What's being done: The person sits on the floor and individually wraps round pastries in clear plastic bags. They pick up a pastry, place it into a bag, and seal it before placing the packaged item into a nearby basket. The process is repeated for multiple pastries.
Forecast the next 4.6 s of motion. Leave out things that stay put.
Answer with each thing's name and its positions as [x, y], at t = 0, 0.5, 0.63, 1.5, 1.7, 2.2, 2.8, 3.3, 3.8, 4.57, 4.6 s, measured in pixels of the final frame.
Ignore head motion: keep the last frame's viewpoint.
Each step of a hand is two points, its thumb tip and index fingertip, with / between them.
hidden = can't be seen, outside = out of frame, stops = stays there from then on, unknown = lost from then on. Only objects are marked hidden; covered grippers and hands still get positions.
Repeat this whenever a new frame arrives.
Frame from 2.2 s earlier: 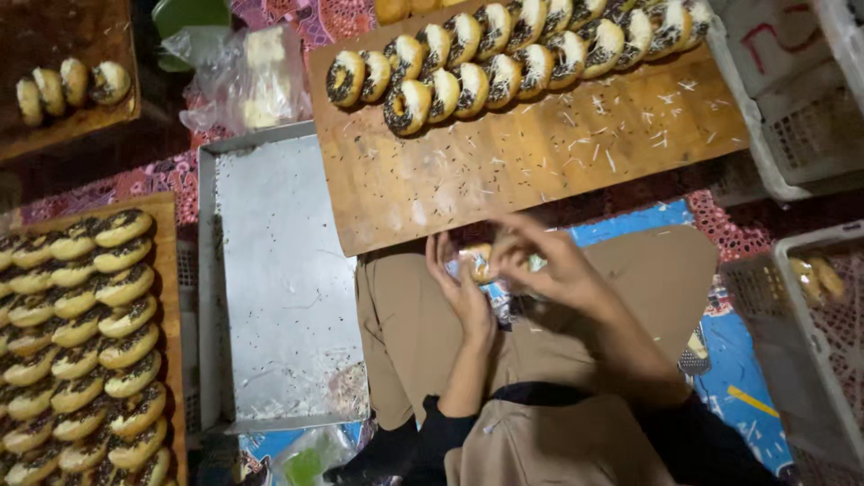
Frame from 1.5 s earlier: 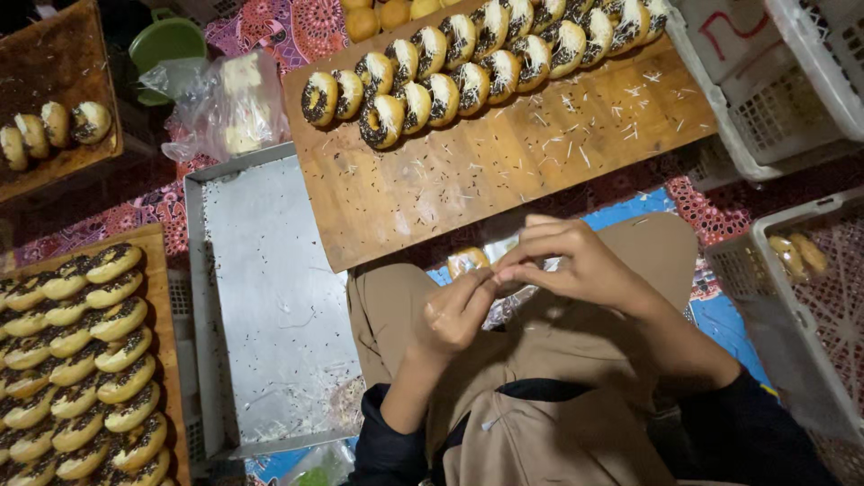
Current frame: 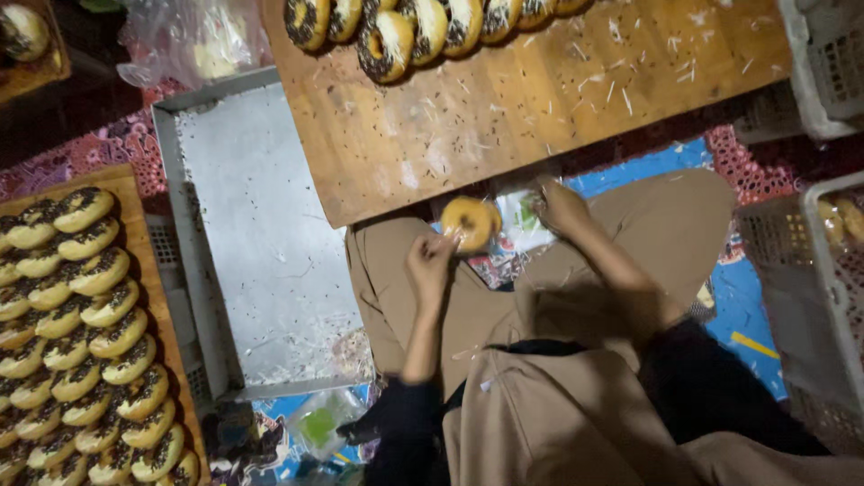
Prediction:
chocolate and cheese donut: [386, 47] [386, 47] [386, 47] [386, 47] [377, 44] [455, 202] [509, 220] [473, 209] [467, 202] [554, 277] [553, 271]
donut in clear wrapper: [467, 224] [484, 219] stops
clear plastic bag with green logo: [524, 213] [534, 223] [532, 225] [303, 213] [285, 230] [399, 192] [432, 211] [455, 213] [460, 207] [562, 297] [560, 292]
left hand: [452, 240]/[443, 246] [502, 248]/[491, 198] [520, 245]/[495, 195] [267, 217]/[280, 209] [252, 237]/[268, 221] [368, 202]/[376, 176] [422, 221]/[415, 190] [425, 215]/[422, 167] [445, 220]/[471, 165] [532, 253]/[522, 240] [533, 260]/[524, 245]
right hand: [529, 202]/[532, 201] [530, 185]/[522, 168] [538, 209]/[537, 199] [388, 107]/[385, 48] [372, 79]/[363, 6] [453, 239]/[472, 192] [508, 262]/[532, 214] [481, 254]/[497, 195] [487, 242]/[493, 188] [581, 233]/[574, 198] [577, 238]/[566, 213]

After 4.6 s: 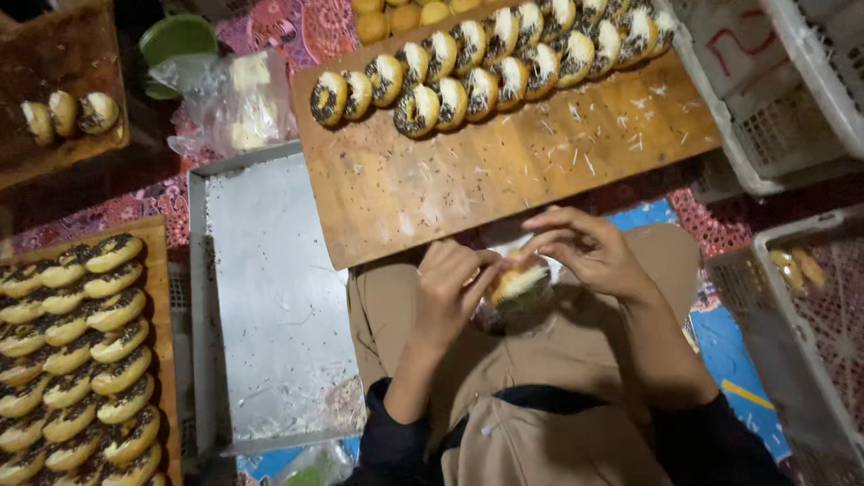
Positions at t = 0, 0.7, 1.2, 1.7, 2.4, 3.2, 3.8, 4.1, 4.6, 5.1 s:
chocolate and cheese donut: [518, 283] [462, 281] [434, 350] [423, 340] [475, 270] [468, 266] stops
chocolate and cheese donut: [416, 111] [416, 111] [416, 111] [416, 111] [416, 111] [416, 111] [416, 111] [416, 111] [416, 122] [473, 234]
clear plastic bag with green logo: [520, 292] [465, 287] [435, 355] [423, 340] [475, 270] [468, 266] stops
clear plastic bag with green logo: [528, 266] [528, 266] [528, 266] [528, 266] [526, 274] [578, 242] [357, 243] [347, 261] [360, 229] [461, 234]
left hand: [499, 269]/[490, 256] [424, 271]/[424, 272] [395, 320]/[397, 325] [400, 340]/[399, 352] [478, 296]/[473, 264] [503, 254]/[494, 226] [351, 201]/[324, 194] [325, 230]/[297, 214] [301, 229]/[317, 206] [418, 239]/[414, 199]
right hand: [533, 248]/[522, 227] [561, 262]/[549, 218] [445, 327]/[448, 314] [448, 333]/[460, 342] [524, 249]/[522, 248] [539, 263]/[537, 237] [555, 235]/[549, 218] [445, 131]/[452, 75] [417, 146]/[423, 95] [479, 262]/[496, 220]

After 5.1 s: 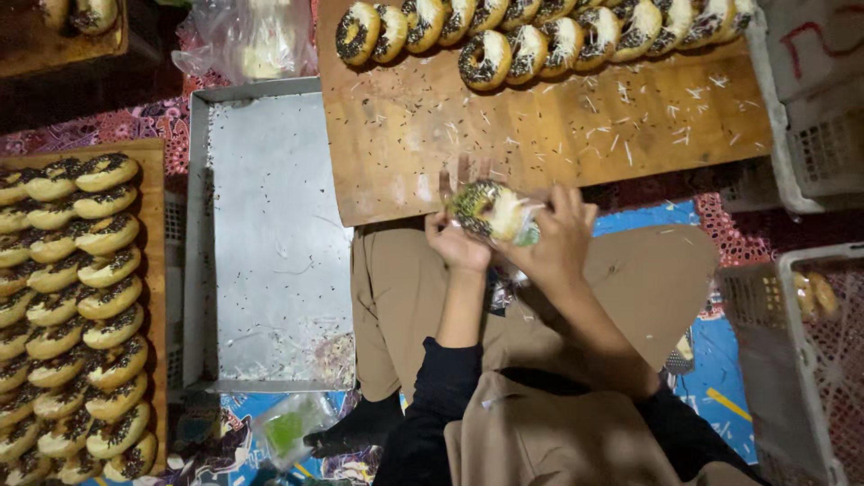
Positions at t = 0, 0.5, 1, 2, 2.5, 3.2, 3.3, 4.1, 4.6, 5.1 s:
chocolate and cheese donut: [474, 241] [474, 241] [474, 241] [474, 241] [474, 241] hidden hidden [399, 318] [389, 329] [744, 245]
chocolate and cheese donut: [489, 212] [451, 201] [523, 311] [473, 256] [450, 285] [476, 240] [475, 243] [411, 339] [403, 343] [761, 252]
donut in clear wrapper: hidden hidden hidden hidden hidden hidden hidden [404, 297] [386, 305] [844, 227]
donut in clear wrapper: hidden hidden hidden hidden hidden hidden hidden [402, 277] [376, 289] outside
clear plastic bag with green logo: [474, 241] [474, 241] [474, 241] [474, 241] [474, 241] hidden hidden [399, 318] [389, 329] [744, 245]
clear plastic bag with green logo: [474, 209] [445, 200] [534, 328] [478, 269] [452, 281] [477, 239] [477, 243] [416, 339] [408, 339] [817, 246]
left hand: [434, 210]/[436, 167] [456, 210]/[470, 174] [527, 259]/[525, 250] [435, 200]/[432, 210] [432, 291]/[427, 303] [473, 210]/[478, 210] [472, 220]/[474, 216] [421, 365]/[346, 284] [421, 350]/[375, 278] [512, 256]/[475, 173]
right hand: [494, 243]/[519, 204] [508, 227]/[508, 209] [551, 266]/[543, 250] [523, 252]/[511, 200] [467, 286]/[473, 295] [466, 227]/[493, 209] [467, 237]/[497, 211] [418, 354]/[426, 260] [406, 362]/[390, 281] [748, 257]/[863, 228]

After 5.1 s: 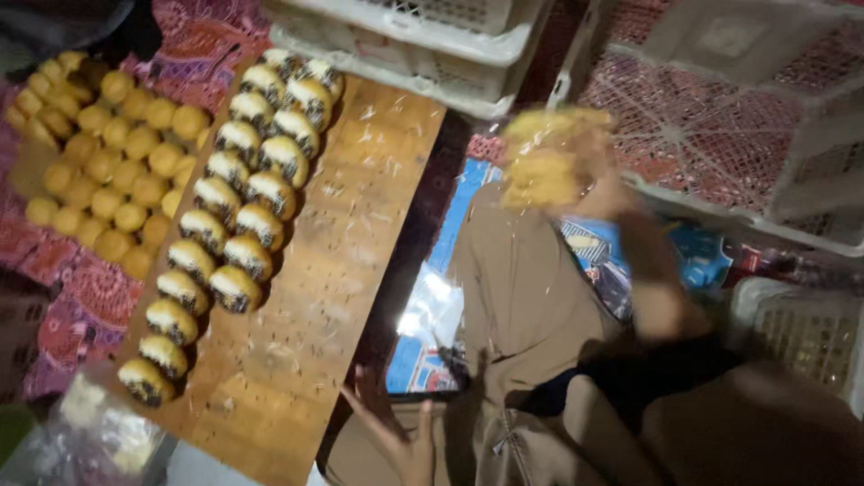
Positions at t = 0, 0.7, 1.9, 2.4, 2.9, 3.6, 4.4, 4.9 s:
chocolate and cheese donut: [543, 170] [597, 111] hidden hidden hidden hidden hidden hidden
chocolate and cheese donut: [543, 193] [593, 128] hidden hidden hidden hidden hidden hidden
chocolate and cheese donut: [235, 288] [235, 288] [235, 288] [235, 288] [235, 288] [244, 281] [341, 404] [383, 376]
donut in clear wrapper: [547, 146] [601, 91] hidden hidden hidden hidden hidden hidden
donut in clear wrapper: [551, 124] [604, 73] hidden hidden hidden hidden hidden hidden
clear plastic bag with green logo: [543, 170] [597, 111] hidden hidden hidden hidden hidden hidden
clear plastic bag with green logo: [543, 193] [593, 128] hidden hidden hidden hidden hidden hidden
clear plastic bag with green logo: [431, 305] [431, 305] [431, 305] [452, 320] [445, 253] [249, 477] [331, 389] [381, 371]
left hand: [429, 400]/[342, 391] [419, 382]/[400, 366] [452, 464]/[436, 451] [460, 411]/[439, 404] [466, 332]/[413, 319] [225, 485]/outside [316, 430]/[289, 376] [392, 371]/[372, 362]
right hand: [537, 214]/[556, 132] [602, 44]/outside [390, 351]/[364, 330] [452, 324]/[448, 322] [460, 316]/[443, 312] [273, 296]/[217, 268] [376, 430]/[336, 381] [380, 393]/[373, 388]

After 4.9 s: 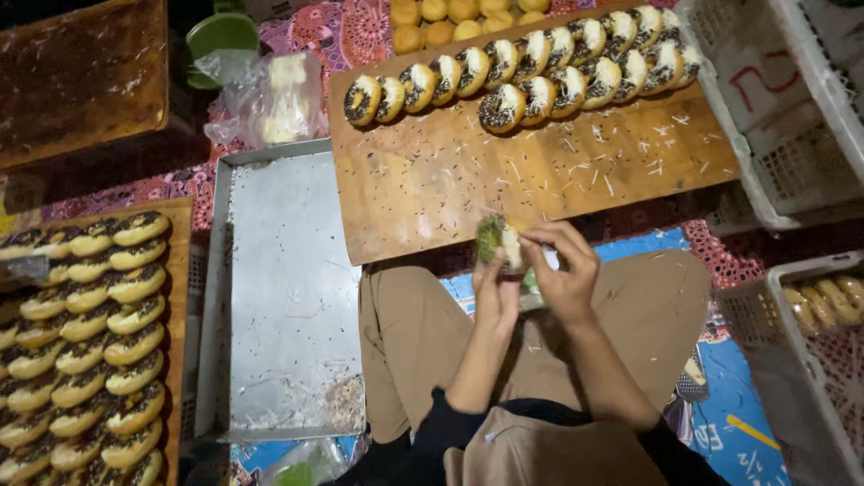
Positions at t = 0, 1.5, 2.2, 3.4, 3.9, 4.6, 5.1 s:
chocolate and cheese donut: [499, 244] [422, 277] [480, 281] stops
chocolate and cheese donut: [501, 108] [501, 108] [501, 108] [485, 94] [490, 227] [515, 255] [519, 248]
clear plastic bag with green logo: [494, 243] [422, 278] [480, 282] stops
clear plastic bag with green logo: [533, 281] [533, 281] [527, 285] [393, 241] [471, 231] [522, 257] [524, 250]
left hand: [490, 253]/[479, 237] [400, 288]/[401, 290] [496, 289]/[491, 256] [356, 227]/[373, 216] [425, 227]/[443, 202] [491, 267]/[478, 248] [527, 285]/[513, 281]
right hand: [526, 239]/[529, 231] [461, 275]/[464, 285] [528, 253]/[516, 230] [492, 130]/[496, 72] [497, 264]/[520, 224] [522, 268]/[522, 256] [544, 283]/[538, 265]

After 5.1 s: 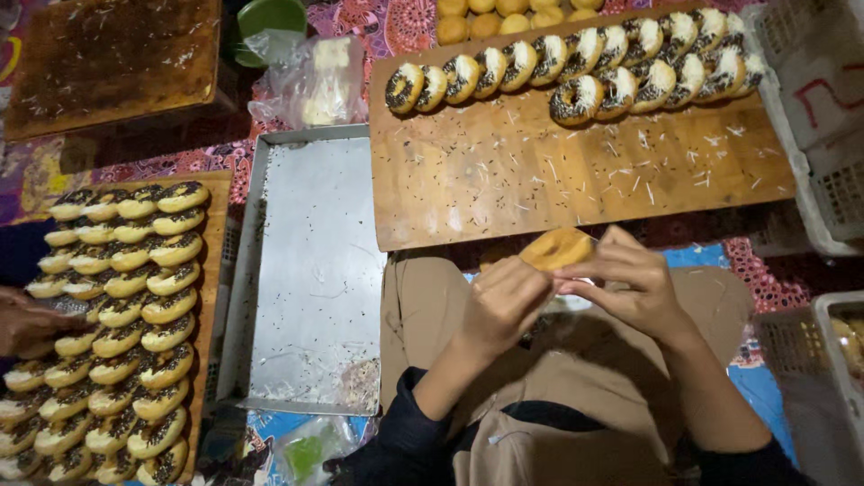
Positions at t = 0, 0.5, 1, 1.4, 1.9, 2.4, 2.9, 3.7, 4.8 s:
chocolate and cheese donut: [556, 250] [482, 285] [460, 319] [479, 297] [501, 270] [496, 262] [496, 262] hidden hidden
chocolate and cheese donut: [575, 100] [575, 100] [575, 100] [575, 100] [575, 100] [575, 100] [575, 100] [513, 222] [552, 239]
clear plastic bag with green logo: [556, 252] [482, 288] [459, 321] [478, 298] [501, 270] [496, 262] [496, 262] hidden hidden
clear plastic bag with green logo: [550, 281] [550, 281] [550, 281] [550, 281] [548, 282] [598, 288] [430, 210] [502, 215] [552, 241]
left hand: [559, 288]/[545, 283] [463, 254]/[466, 259] [443, 325]/[438, 338] [487, 274]/[478, 247] [522, 289]/[513, 255] [602, 292]/[609, 289] [408, 191]/[415, 189] [468, 216]/[473, 181] [544, 272]/[538, 264]
right hand: [576, 288]/[571, 269] [578, 275]/[574, 239] [491, 326]/[492, 332] [555, 260]/[556, 247] [556, 243]/[554, 237] [595, 308]/[586, 285] [561, 145]/[574, 75] [514, 249]/[541, 201] [565, 266]/[557, 247]

